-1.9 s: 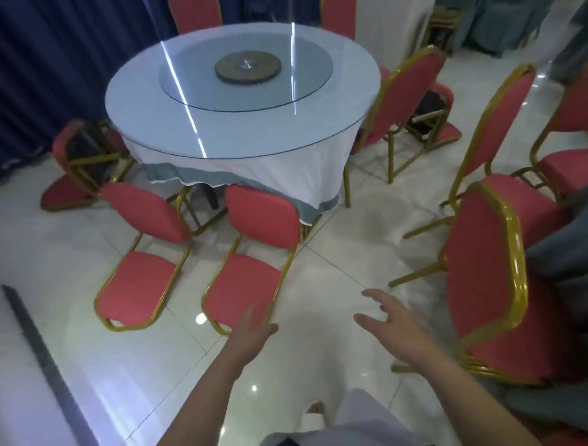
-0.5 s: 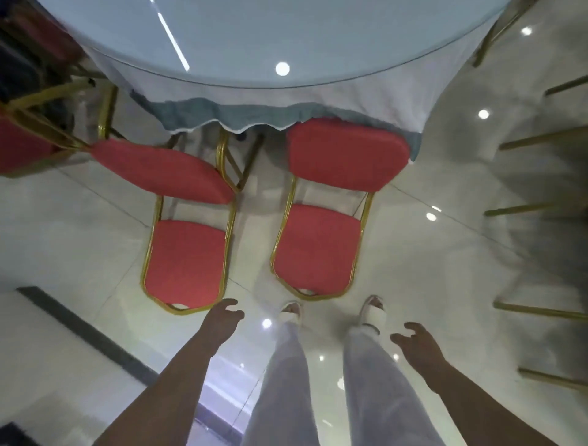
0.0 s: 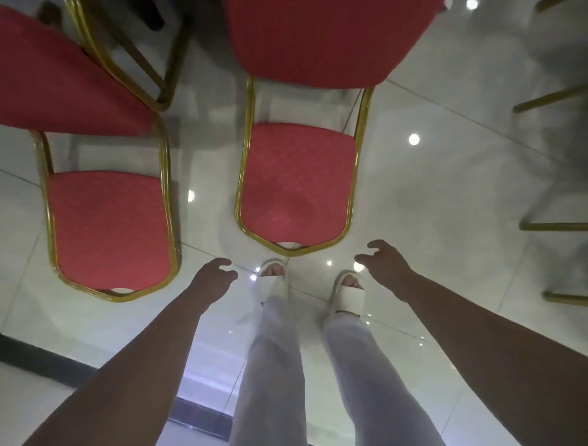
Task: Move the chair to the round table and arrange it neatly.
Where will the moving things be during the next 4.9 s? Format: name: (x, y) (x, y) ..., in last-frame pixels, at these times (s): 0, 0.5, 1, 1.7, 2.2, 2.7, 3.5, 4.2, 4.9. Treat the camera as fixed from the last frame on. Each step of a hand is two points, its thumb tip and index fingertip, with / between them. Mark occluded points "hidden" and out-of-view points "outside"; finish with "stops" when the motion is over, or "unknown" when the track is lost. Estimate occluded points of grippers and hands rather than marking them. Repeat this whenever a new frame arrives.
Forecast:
red chair with gold frame: (311, 115) (302, 152) (310, 160) (357, 147) (363, 99) (379, 81) stops
red chair with gold frame: (96, 156) (96, 156) (96, 156) (96, 156) (96, 156) (96, 156) (96, 156) (96, 156) (114, 183)
left hand: (233, 276)/(232, 265) (250, 203)/(237, 204) (244, 220)/(241, 230) outside/(174, 441) unknown
right hand: (356, 257)/(365, 247) (340, 202)/(349, 206) (363, 225)/(364, 231) outside unknown

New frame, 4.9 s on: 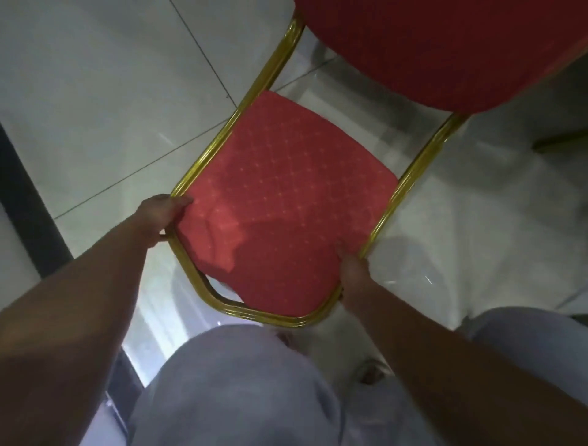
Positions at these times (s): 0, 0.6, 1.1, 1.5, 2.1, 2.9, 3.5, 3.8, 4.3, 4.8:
red chair with gold frame: (331, 147) outside outside (550, 160) (404, 204) (569, 122) hidden hidden hidden hidden

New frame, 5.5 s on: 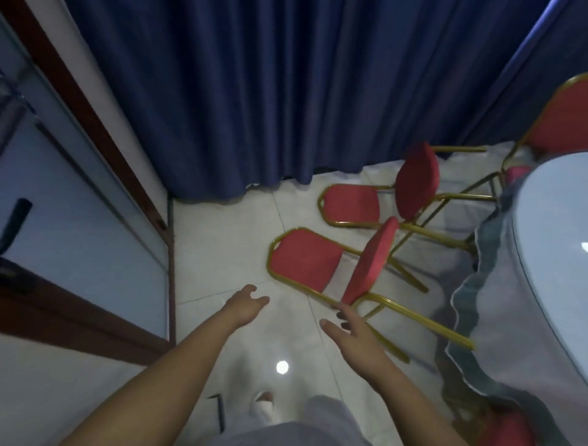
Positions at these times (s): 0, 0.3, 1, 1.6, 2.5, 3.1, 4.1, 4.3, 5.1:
red chair with gold frame: (345, 271) (345, 271) (345, 271) (345, 271) (345, 271) (331, 269) (378, 207) stops
left hand: (270, 296)/(256, 287) (294, 244)/(286, 239) (317, 165)/(312, 165) (322, 151)/(326, 155) (306, 225)/(307, 223) (303, 230)/(303, 230) (335, 145)/(339, 151) (321, 137)/(335, 144) (323, 102)/(325, 108)
right hand: (321, 321)/(328, 304) (354, 266)/(358, 264) (369, 187)/(377, 193) (300, 181)/(303, 193) (288, 252)/(284, 267) (281, 266)/(278, 270) (299, 189)/(300, 204) (286, 168)/(285, 181) (322, 127)/(324, 134)

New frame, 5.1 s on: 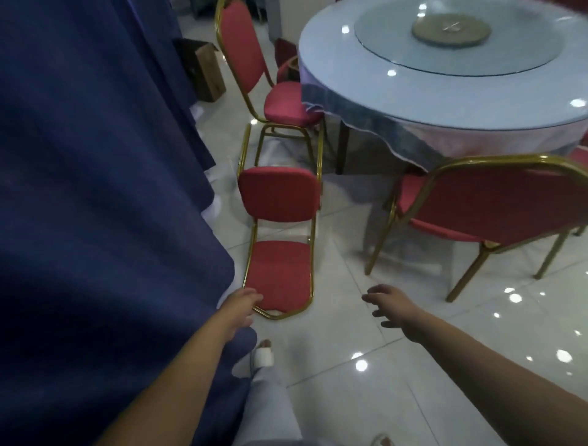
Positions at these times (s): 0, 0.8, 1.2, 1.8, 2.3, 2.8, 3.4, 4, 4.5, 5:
red chair with gold frame: (280, 230) (280, 230) (283, 244) (285, 229) (309, 188) (327, 150) (359, 215) (359, 215) hidden hidden
left hand: (261, 294)/(258, 292) (241, 276)/(242, 278) (249, 283)/(246, 288) (241, 269)/(240, 272) (239, 190)/(239, 187) (258, 129)/(256, 130) (218, 83)/(219, 83) (190, 38)/(191, 38) outside outside
right hand: (363, 296)/(366, 294) (297, 275)/(305, 277) (302, 277)/(310, 278) (315, 264)/(324, 269) (339, 213)/(341, 219) (339, 114)/(343, 131) (251, 80)/(255, 81) (219, 22)/(222, 23) outside outside

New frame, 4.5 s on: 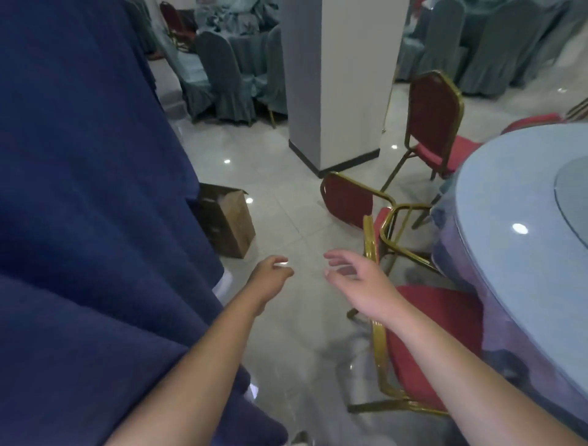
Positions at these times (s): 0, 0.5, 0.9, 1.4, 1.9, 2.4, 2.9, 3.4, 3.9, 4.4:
red chair with gold frame: (372, 216) (372, 216) (372, 216) (372, 216) (372, 216) (372, 216) (372, 216) (369, 214) (369, 214) (346, 183)
left hand: (292, 270)/(291, 259) (264, 192)/(266, 188) (251, 162)/(253, 162) (284, 126)/(287, 129) (330, 107)/(334, 110) (343, 124)/(349, 130) (336, 152)/(338, 161) (327, 174)/(327, 183) (322, 173)/(324, 180) (303, 134)/(297, 141)
right hand: (322, 269)/(320, 256) (299, 184)/(302, 182) (292, 157)/(298, 156) (316, 134)/(322, 138) (341, 136)/(342, 142) (334, 143)/(332, 149) (314, 151)/(312, 156) (290, 171)/(289, 173) (285, 168)/(284, 170) (285, 132)/(281, 147)

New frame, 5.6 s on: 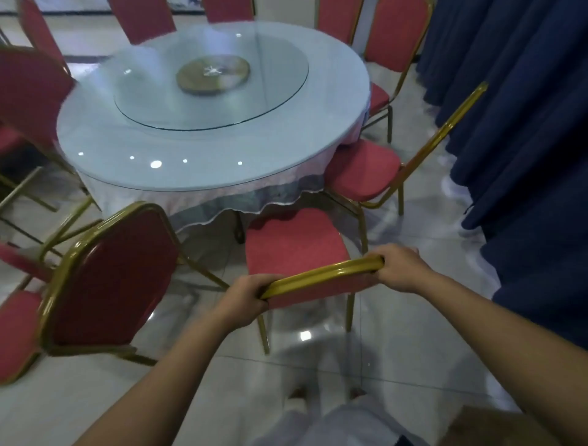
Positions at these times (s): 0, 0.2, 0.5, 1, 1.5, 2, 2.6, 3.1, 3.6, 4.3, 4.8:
red chair with gold frame: (301, 262) (300, 260) (300, 263) (292, 252) (292, 252) hidden hidden hidden hidden hidden hidden
red chair with gold frame: (23, 294) (23, 294) (23, 294) (23, 294) (23, 294) (23, 294) (23, 294) (23, 294) (23, 294) (23, 294) (20, 313)
left hand: (266, 306)/(287, 280) (259, 301)/(280, 272) (260, 311)/(279, 285) (175, 314)/(165, 290) outside outside outside outside outside outside outside
right hand: (357, 274)/(365, 273) (346, 258)/(359, 256) (354, 272)/(358, 274) (219, 282)/(218, 268) outside outside outside outside outside outside (10, 360)/(30, 360)

